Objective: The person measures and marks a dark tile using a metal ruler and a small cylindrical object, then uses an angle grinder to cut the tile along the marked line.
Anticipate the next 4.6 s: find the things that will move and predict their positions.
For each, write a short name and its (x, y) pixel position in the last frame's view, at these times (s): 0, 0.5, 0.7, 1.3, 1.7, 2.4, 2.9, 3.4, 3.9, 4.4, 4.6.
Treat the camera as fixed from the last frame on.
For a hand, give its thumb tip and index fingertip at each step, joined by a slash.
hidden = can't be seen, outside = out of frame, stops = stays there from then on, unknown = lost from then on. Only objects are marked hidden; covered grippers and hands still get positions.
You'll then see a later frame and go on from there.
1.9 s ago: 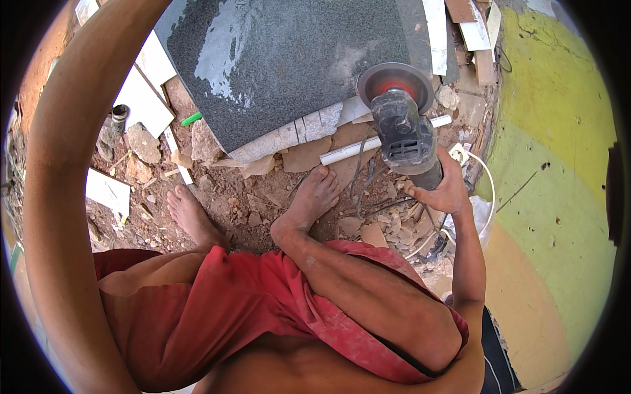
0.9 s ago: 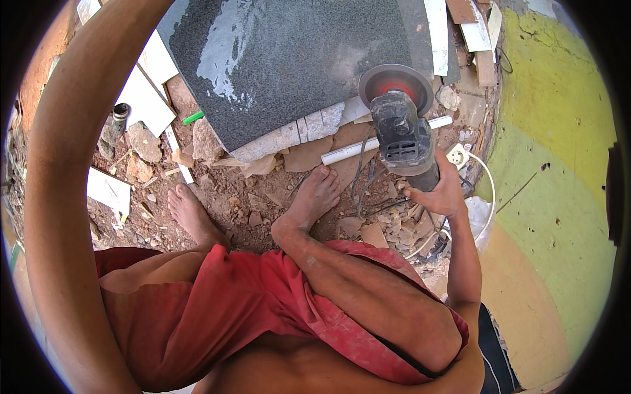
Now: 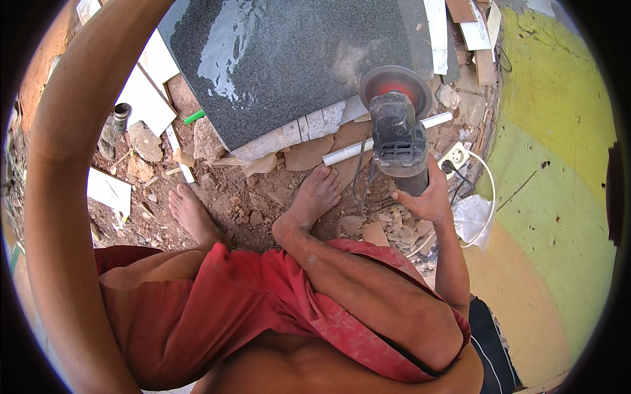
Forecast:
angle grinder: (399, 134) (398, 133) (398, 133) (410, 141) (404, 140) (382, 148) stops
right hand: (395, 194)/(408, 148) (391, 192)/(406, 150) (389, 191)/(405, 149) (392, 196)/(414, 158) (385, 195)/(408, 159) (360, 198)/(389, 169) stops

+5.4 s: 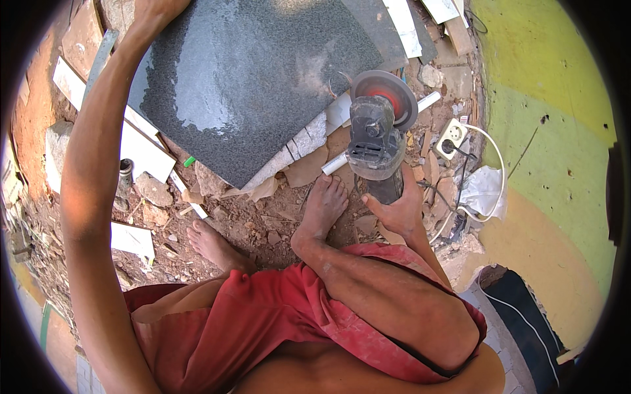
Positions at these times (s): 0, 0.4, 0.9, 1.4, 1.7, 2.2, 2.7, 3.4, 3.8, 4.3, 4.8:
angle grinder: (377, 142) (379, 144) (414, 131) (423, 114) (443, 117) (455, 92) (436, 97) (346, 79) (161, 117) (130, 169) (118, 222)
dark square tile: (252, 68) (252, 67) (194, 116) (247, 118) (253, 118) (228, 145) (207, 168) stops
L-shaped metal ruler: (103, 57) (103, 57) (103, 57) (103, 57) (103, 57) (103, 57) (83, 128) (69, 184) (64, 208) stops
left hand: outside outside (94, 109)/(112, 107) (210, 197)/(225, 196) (171, 192)/(181, 189) (187, 180)/(203, 174) (96, 163)/(86, 151) (82, 197)/(81, 194) (198, 255)/(222, 211) (205, 266)/(213, 214) (117, 256)/(159, 200)
right hand: (366, 195)/(388, 161) (367, 197)/(390, 162) (379, 190)/(405, 155) (375, 179)/(403, 136) (388, 181)/(418, 138) (393, 178)/(421, 122) (380, 186)/(402, 124) (322, 206)/(316, 117) (194, 197)/(156, 120) (144, 228)/(134, 196) (138, 256)/(136, 244)

